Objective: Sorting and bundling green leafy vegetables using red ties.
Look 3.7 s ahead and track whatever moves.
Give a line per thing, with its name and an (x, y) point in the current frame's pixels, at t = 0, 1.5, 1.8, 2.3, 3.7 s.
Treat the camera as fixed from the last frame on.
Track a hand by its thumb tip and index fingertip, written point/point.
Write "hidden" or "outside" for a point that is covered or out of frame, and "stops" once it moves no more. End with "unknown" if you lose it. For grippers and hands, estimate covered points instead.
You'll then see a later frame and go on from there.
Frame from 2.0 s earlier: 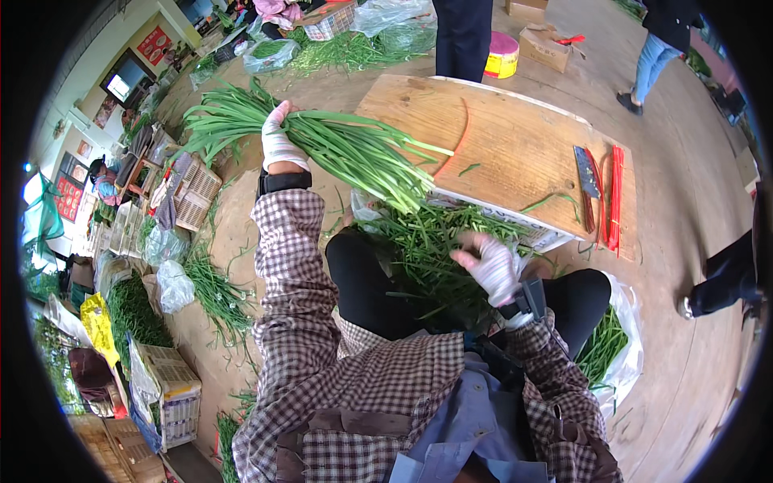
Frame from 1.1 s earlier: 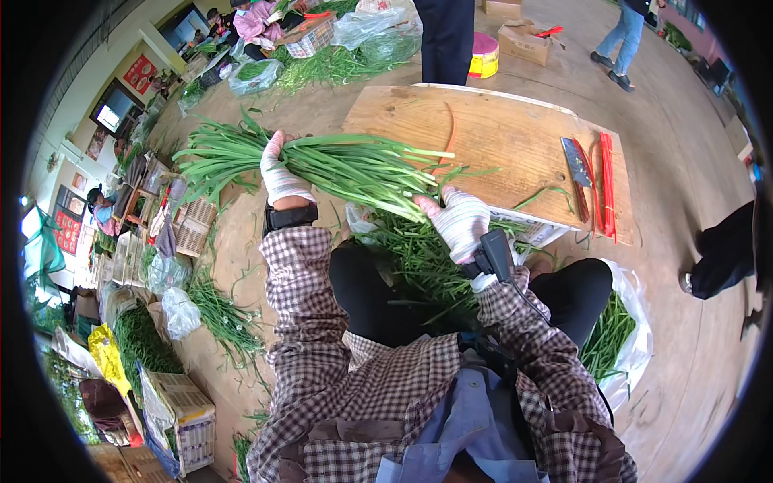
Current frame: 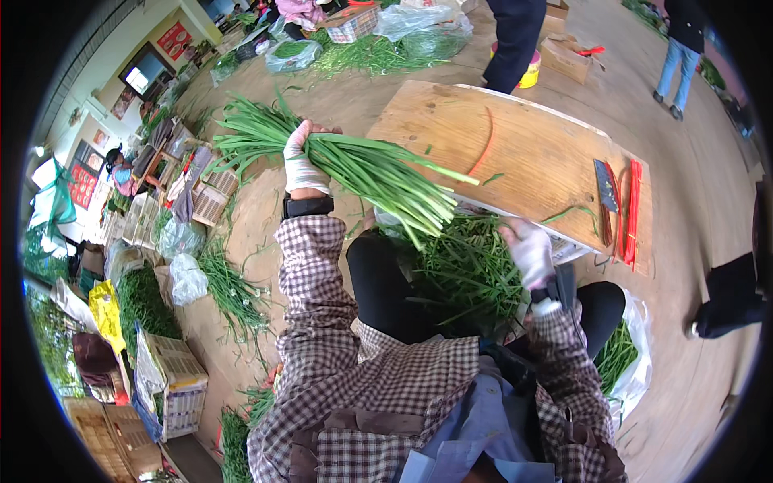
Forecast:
bunch of green garlic chives: (341, 159) (390, 137) (373, 152) (347, 129) (554, 153)
left hand: (306, 116)/(315, 127) (380, 104)/(387, 105) (348, 115)/(358, 115) (374, 116)/(383, 115) (611, 122)/(610, 123)
right hand: (497, 223)/(498, 213) (470, 199)/(474, 186) (554, 215)/(549, 224) (410, 163)/(415, 147) (526, 217)/(534, 222)

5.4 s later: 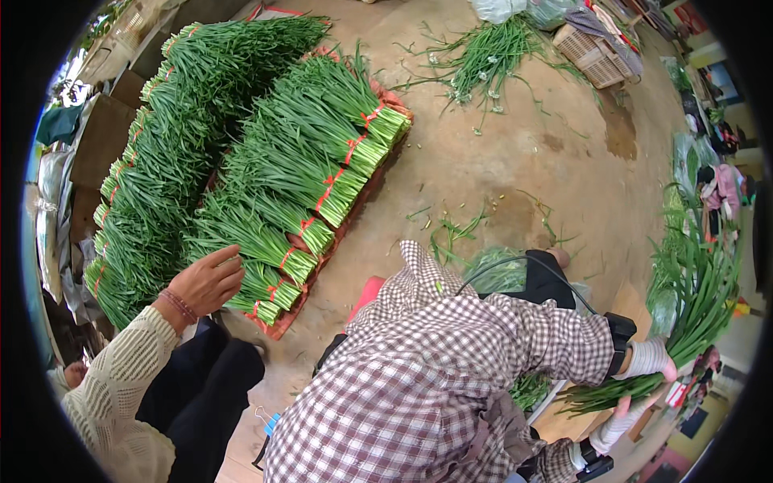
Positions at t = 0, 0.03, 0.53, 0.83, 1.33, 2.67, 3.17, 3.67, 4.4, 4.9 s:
bunch of green garlic chives: (658, 368) (662, 368) (665, 379) (657, 374) (672, 352) (658, 337) (662, 340) (667, 341) (651, 317) (653, 328)
left hand: (666, 358)/(667, 353) (666, 358)/(666, 353) (660, 368)/(662, 358) (658, 370)/(660, 358) (660, 380)/(659, 363) (629, 378)/(639, 342) (637, 367)/(638, 345) (627, 327)/(627, 330) (676, 301)/(667, 305) (677, 311)/(668, 321)
right hand: (641, 388)/(661, 373) (642, 388)/(662, 374) (648, 410)/(656, 401) (657, 392)/(672, 384) (615, 386)/(633, 388) (629, 370)/(632, 357) (640, 370)/(641, 357) (644, 362)/(637, 349) (583, 426)/(590, 428) (583, 401)/(587, 403)

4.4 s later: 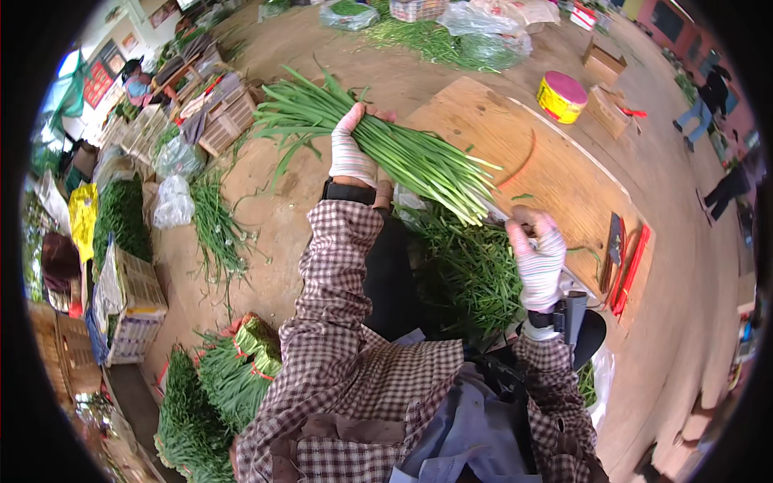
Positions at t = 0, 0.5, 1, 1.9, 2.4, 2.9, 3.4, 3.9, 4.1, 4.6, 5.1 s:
bunch of green garlic chives: (377, 140) (385, 138) (374, 134) (380, 133) (453, 127) (451, 181) (400, 131) (450, 134) (456, 138) (455, 152) (454, 157)
left hand: (355, 108)/(364, 118) (370, 100)/(385, 110) (351, 106)/(359, 111) (382, 115)/(391, 119) (432, 136)/(419, 129) (423, 161)/(447, 157) (411, 105)/(415, 108) (463, 101)/(466, 104) (467, 111)/(475, 112) (467, 127)/(473, 114) (469, 129)/(475, 120)
right hand: (513, 226)/(519, 214) (483, 221)/(488, 215) (495, 264)/(504, 237) (487, 185)/(494, 142) (470, 180)/(455, 163) (480, 223)/(458, 210) (533, 199)/(533, 186) (482, 169)/(482, 155) (489, 170)/(496, 154) (505, 156)/(499, 154) (496, 186)/(495, 174)

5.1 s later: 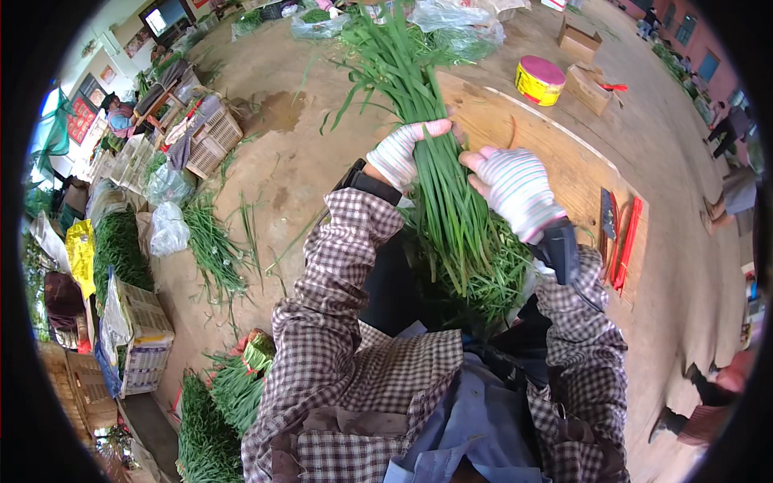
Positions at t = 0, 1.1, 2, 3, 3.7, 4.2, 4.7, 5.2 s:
bunch of green garlic chives: (432, 151) (408, 132) (416, 127) (421, 135) (418, 138) (356, 136) (377, 108) (440, 87)
left hand: (443, 121)/(450, 112) (403, 92)/(405, 99) (422, 98)/(425, 101) (431, 104)/(438, 108) (409, 89)/(411, 92) (331, 86)/(341, 98) (348, 64)/(356, 70) (440, 53)/(443, 64)
right hand: (478, 174)/(475, 163) (575, 149)/(575, 137) (486, 169)/(485, 160) (498, 174)/(494, 163) (479, 192)/(487, 184) (521, 238)/(522, 226) (460, 229)/(464, 222) (448, 151)/(475, 88)

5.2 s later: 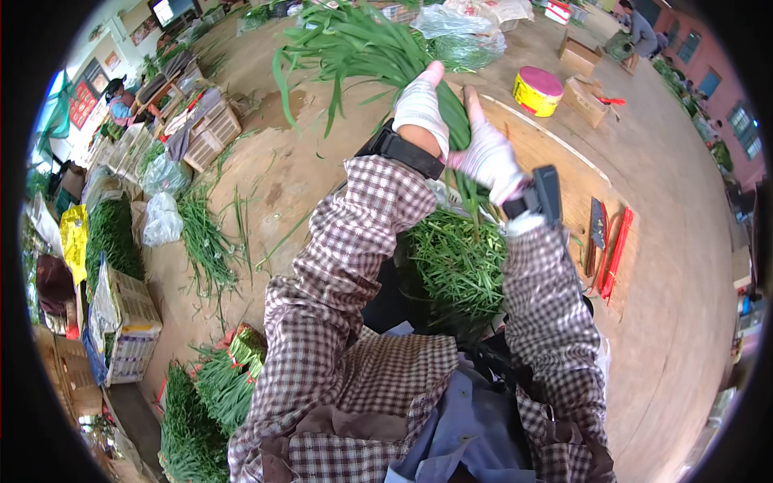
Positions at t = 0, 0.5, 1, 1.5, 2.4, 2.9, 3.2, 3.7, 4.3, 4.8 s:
bunch of green garlic chives: (437, 91) (544, 157) (491, 171) (419, 143) (377, 133) (393, 114) (399, 140) (416, 99) (513, 127) (521, 142)
left hand: (439, 57)/(442, 68) (485, 202)/(484, 194) (492, 162)/(507, 138) (431, 123)/(442, 129) (377, 98)/(383, 103) (397, 90)/(408, 95) (407, 113)/(415, 117) (414, 64)/(424, 69) (522, 68)/(530, 85) (528, 92)/(533, 106)
right hand: (441, 153)/(471, 93) (549, 142)/(530, 133) (503, 192)/(468, 176) (475, 161)/(479, 149) (582, 257)/(581, 250) (459, 190)/(460, 179) (438, 37)/(450, 28) (567, 238)/(567, 221) (578, 187)/(586, 164) (547, 243)/(553, 239)

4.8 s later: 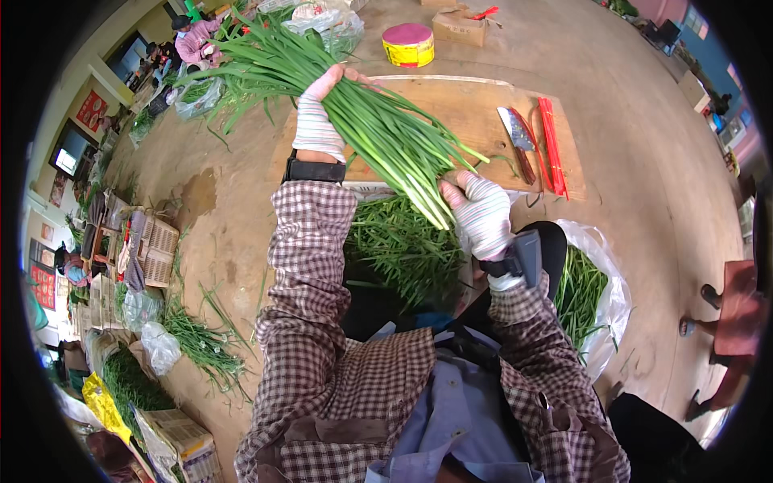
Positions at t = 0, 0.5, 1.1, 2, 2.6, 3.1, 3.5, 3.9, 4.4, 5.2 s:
bunch of green garlic chives: (356, 111) (341, 131) (352, 156) (306, 140) (313, 139) (324, 144) (310, 145) (320, 149) (317, 150) (277, 158)
left hand: (334, 65)/(347, 73) (289, 93)/(296, 86) (318, 121)/(352, 118) (239, 122)/(253, 117) (254, 118)/(270, 114) (267, 114)/(283, 113) (258, 122)/(264, 120) (283, 120)/(285, 114) (268, 125)/(274, 120) (218, 148)/(227, 145)
right hand: (447, 183)/(453, 175) (426, 199)/(426, 189) (413, 206)/(418, 202) (437, 235)/(433, 224) (411, 165)/(413, 153) (409, 171)/(407, 170) (410, 207)/(413, 195) (395, 193)/(394, 180) (427, 195)/(419, 195) (425, 173)/(416, 178)

